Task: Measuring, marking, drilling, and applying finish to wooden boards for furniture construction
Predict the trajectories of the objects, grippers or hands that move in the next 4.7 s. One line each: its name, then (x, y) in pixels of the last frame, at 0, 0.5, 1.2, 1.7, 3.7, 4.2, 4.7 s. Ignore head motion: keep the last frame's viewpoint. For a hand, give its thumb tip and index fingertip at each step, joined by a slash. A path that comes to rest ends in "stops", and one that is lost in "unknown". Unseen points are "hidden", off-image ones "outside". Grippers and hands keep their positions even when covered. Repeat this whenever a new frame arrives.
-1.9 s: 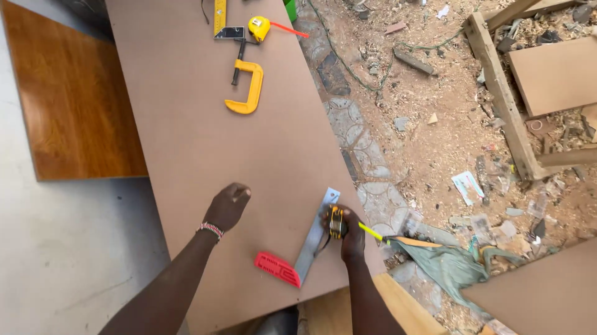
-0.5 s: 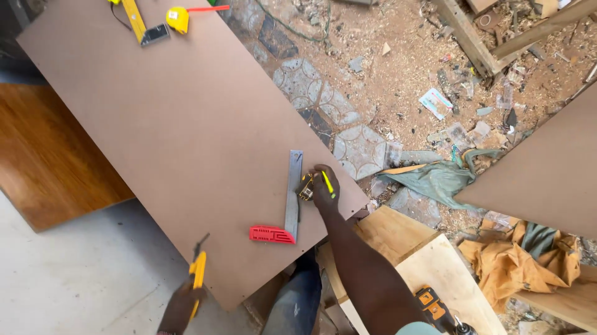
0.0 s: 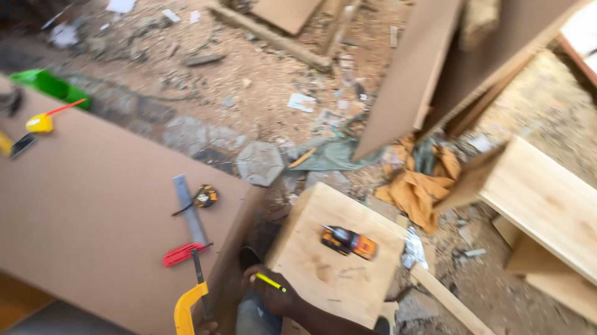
neon yellow pencil: (271, 282) outside outside outside hidden outside outside
right hand: (253, 276)/(247, 280) outside outside outside unknown

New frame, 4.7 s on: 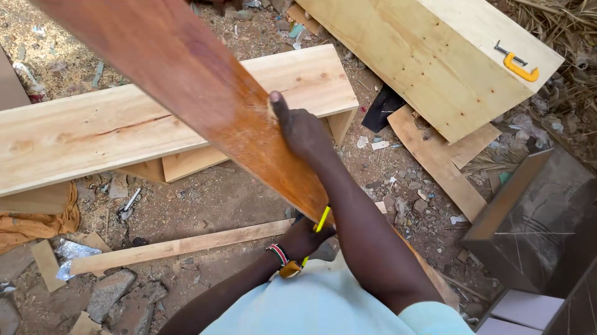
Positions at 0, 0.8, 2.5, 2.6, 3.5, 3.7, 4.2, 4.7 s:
yellow C-clamp: (289, 270) (236, 198) hidden (193, 223) (273, 86) (316, 74) (407, 73) (483, 22)
neon yellow pencil: (319, 226) (208, 156) hidden (184, 235) (274, 99) (319, 92) (403, 81) (413, 52)
varnished reddish-brown plank: (252, 130) (225, 133) (118, 127) (119, 128) (219, 96) stops
left hand: (332, 228)/(331, 228) (228, 151)/(221, 173) unknown
right hand: (273, 92)/(280, 130) (272, 47)/(262, 73) (163, 92)/(165, 90) (181, 103)/(184, 104) (360, 103)/(361, 110) (355, 80)/(354, 91) (394, 73)/(396, 82) (482, 8)/(471, 19)

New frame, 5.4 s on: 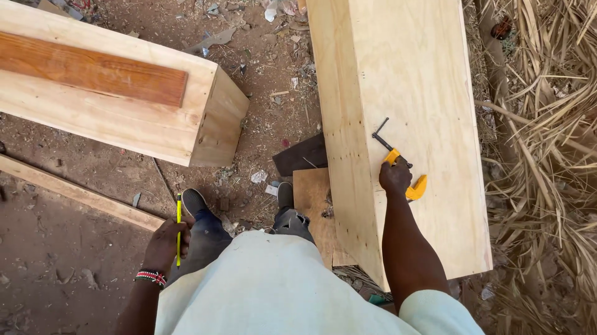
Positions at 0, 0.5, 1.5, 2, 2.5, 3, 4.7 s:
neon yellow pencil: (178, 231) (189, 222) (69, 256) outside outside outside hidden
left hand: (183, 226)/(194, 223) (197, 228)/(204, 225) (64, 255)/(77, 258) outside outside outside unknown
right hand: (387, 167)/(394, 165) (381, 170)/(399, 164) (151, 209)/(165, 200) outside outside outside outside

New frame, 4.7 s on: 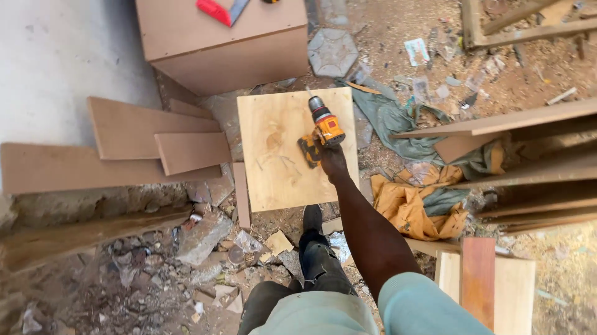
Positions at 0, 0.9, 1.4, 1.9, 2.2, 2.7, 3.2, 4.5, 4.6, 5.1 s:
orange and black cordless drill: (322, 132) outside outside outside outside outside outside outside outside outside
right hand: (317, 143)/(312, 145) outside outside outside outside outside outside outside outside outside

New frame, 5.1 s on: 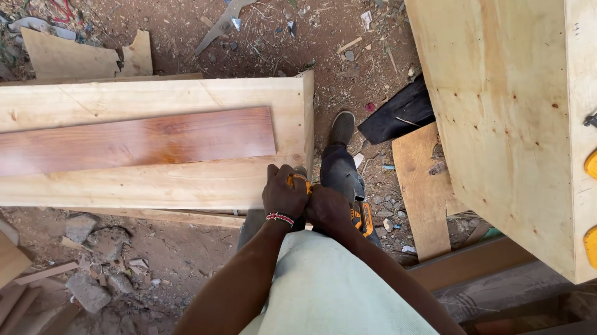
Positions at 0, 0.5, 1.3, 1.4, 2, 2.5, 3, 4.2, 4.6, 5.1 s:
left hand: (297, 179)/(295, 179) (300, 176)/(295, 178) (296, 177)/(294, 175) (296, 176)/(294, 174) (296, 177)/(294, 174) (295, 174)/(294, 173) (295, 176)/(293, 174) (294, 181)/(292, 179) (292, 186)/(291, 183) (292, 190)/(289, 187)
right hand: (306, 206)/(316, 200) (298, 200)/(311, 200) (295, 203)/(311, 199) (293, 204)/(309, 201) (294, 205)/(310, 201) (294, 202)/(309, 201) (296, 199)/(312, 199) (292, 209)/(309, 206) (291, 216)/(308, 206) (294, 211)/(312, 209)

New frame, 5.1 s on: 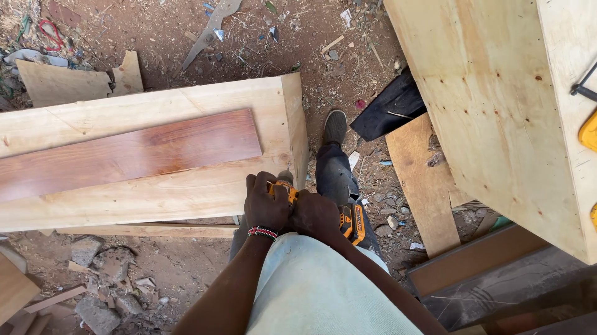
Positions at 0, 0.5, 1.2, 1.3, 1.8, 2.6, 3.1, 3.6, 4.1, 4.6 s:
orange and black cordless drill: (301, 201) (301, 204) (300, 209) (299, 210) (309, 185) (292, 179) (309, 154) (298, 154) (295, 155) (294, 158)
left hand: (278, 187)/(276, 184) (274, 179)/(273, 182) (295, 170)/(292, 176) (292, 168)/(296, 174) (244, 174)/(253, 177) (266, 122)/(270, 130) (273, 115)/(285, 120) (270, 115)/(282, 121) (276, 108)/(283, 118) (276, 110)/(281, 119)
right hand: (286, 210)/(305, 206) (290, 212)/(306, 208) (299, 220)/(318, 210) (297, 224)/(311, 210) (303, 198)/(309, 175) (294, 161)/(298, 162) (281, 156)/(296, 156) (280, 170)/(291, 163) (276, 161)/(288, 164) (271, 164)/(284, 170)

